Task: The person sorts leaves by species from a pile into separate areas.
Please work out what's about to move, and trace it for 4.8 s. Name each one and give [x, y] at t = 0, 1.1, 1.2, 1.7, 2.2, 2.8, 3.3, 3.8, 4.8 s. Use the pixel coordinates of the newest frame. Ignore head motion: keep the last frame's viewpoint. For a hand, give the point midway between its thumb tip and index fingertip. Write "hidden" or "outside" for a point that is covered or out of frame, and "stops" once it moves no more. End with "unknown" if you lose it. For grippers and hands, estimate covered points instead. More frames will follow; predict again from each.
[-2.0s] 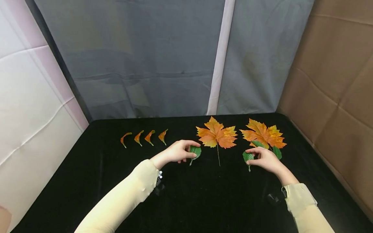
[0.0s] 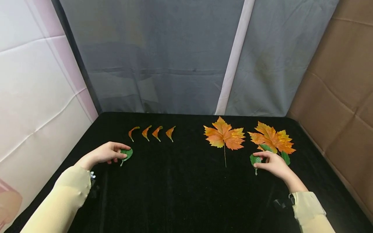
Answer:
green oval leaf: [255, 161] [253, 161] [252, 159] [225, 149] [202, 150] [181, 150] [158, 149] [147, 147] [137, 154]
right hand: [245, 158] [243, 159] [241, 157] [215, 148] [193, 149] [171, 151] [150, 149] [138, 147] [129, 153]

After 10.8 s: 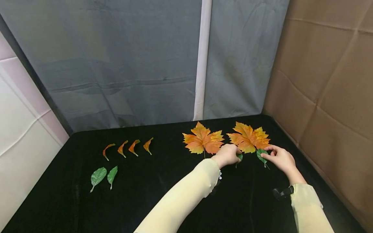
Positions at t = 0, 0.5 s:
left hand: [232, 156] [234, 148]

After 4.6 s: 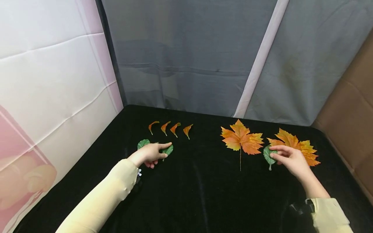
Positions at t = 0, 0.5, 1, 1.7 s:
green oval leaf: [270, 155] [210, 145] [185, 148] [178, 153]
right hand: [260, 151] [203, 143] [178, 146] [171, 152]

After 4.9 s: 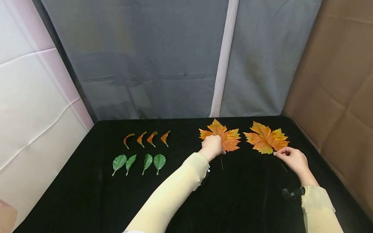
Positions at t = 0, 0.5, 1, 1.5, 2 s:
large orange maple leaf: [220, 137] [224, 137] [227, 138] [230, 134] [232, 133]
left hand: [214, 150] [215, 152] [215, 150] [217, 139] [224, 138]

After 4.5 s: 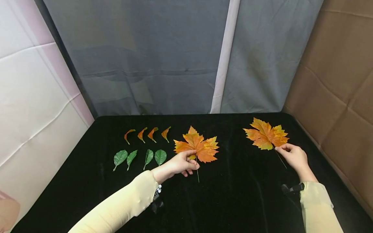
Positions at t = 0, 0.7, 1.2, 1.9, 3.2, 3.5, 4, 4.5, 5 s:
large orange-yellow maple leaf: [266, 135] [266, 135] [266, 135] [266, 135] [263, 134] [260, 132] stops
right hand: [268, 148] [268, 148] [268, 148] [268, 148] [261, 146] [258, 143] stops

